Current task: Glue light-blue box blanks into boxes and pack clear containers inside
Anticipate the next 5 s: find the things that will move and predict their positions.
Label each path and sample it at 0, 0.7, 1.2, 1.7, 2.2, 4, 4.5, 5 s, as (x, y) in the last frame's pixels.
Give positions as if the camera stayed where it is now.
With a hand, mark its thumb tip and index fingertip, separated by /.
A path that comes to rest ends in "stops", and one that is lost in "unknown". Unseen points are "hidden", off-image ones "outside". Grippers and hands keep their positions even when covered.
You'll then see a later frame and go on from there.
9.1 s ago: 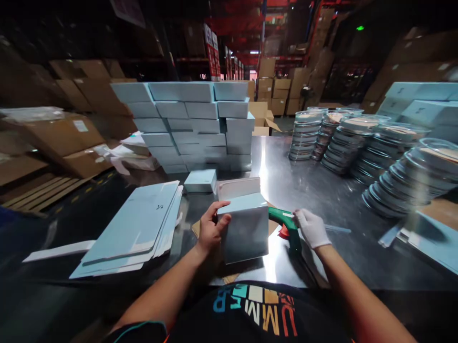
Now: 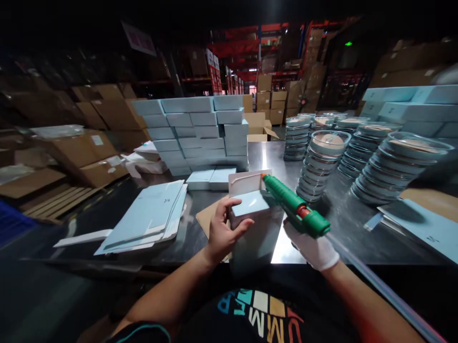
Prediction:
light-blue box: (254, 227) (254, 233) (250, 233) (258, 228) (215, 180) (237, 229) (252, 225) (248, 215)
clear round container: (329, 143) (329, 143) (329, 143) (329, 143) (330, 144) (261, 266) (250, 226) hidden
left hand: (251, 217)/(238, 203) (240, 214)/(233, 202) (240, 228)/(238, 211) (245, 228)/(249, 221) (195, 186)/(178, 173) (223, 222)/(212, 217) (236, 230)/(226, 222) unknown

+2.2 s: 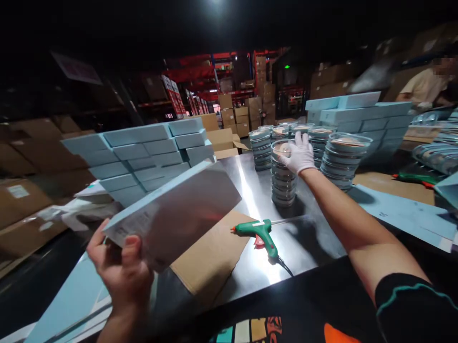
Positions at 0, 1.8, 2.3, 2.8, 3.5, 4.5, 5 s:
light-blue box: (175, 213) (216, 258) (227, 251) (220, 243) (226, 247) (228, 243) (225, 257)
green hot glue gun: (258, 232) (258, 232) (258, 232) (258, 232) (253, 230) (242, 248) (264, 222)
clear round container: (286, 151) (238, 305) (219, 259) hidden hidden hidden hidden
left hand: (147, 230)/(123, 218) (198, 256)/(185, 254) (215, 261)/(203, 254) unknown
right hand: (277, 158)/(283, 147) (260, 292)/(290, 319) (242, 248)/(228, 239) (239, 235)/(240, 216) (250, 234)/(253, 225) (244, 259)/(253, 268) (260, 219)/(260, 232)

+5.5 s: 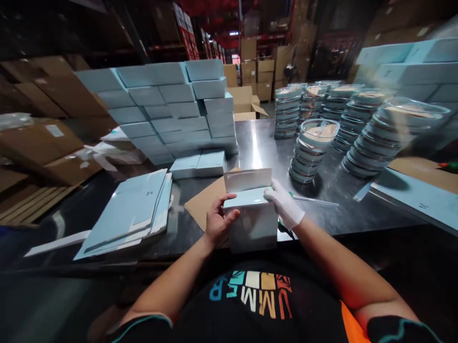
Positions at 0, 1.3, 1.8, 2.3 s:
light-blue box: (251, 214) hidden hidden (240, 158)
brown cardboard sheet: (209, 205) (224, 204) (235, 208) (237, 204)
left hand: (237, 208)/(232, 197) (228, 217)/(219, 202) (234, 230)/(229, 205) (183, 197)/(169, 187)

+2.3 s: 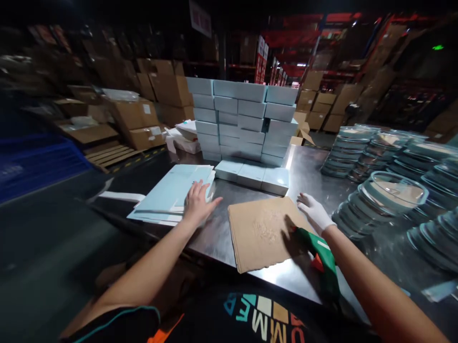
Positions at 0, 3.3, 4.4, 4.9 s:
light-blue box: (175, 188) (277, 246) (292, 262) (294, 264)
left hand: (220, 202)/(212, 188) (257, 238)/(247, 215) (286, 246)/(275, 223) (286, 242)/(272, 220)

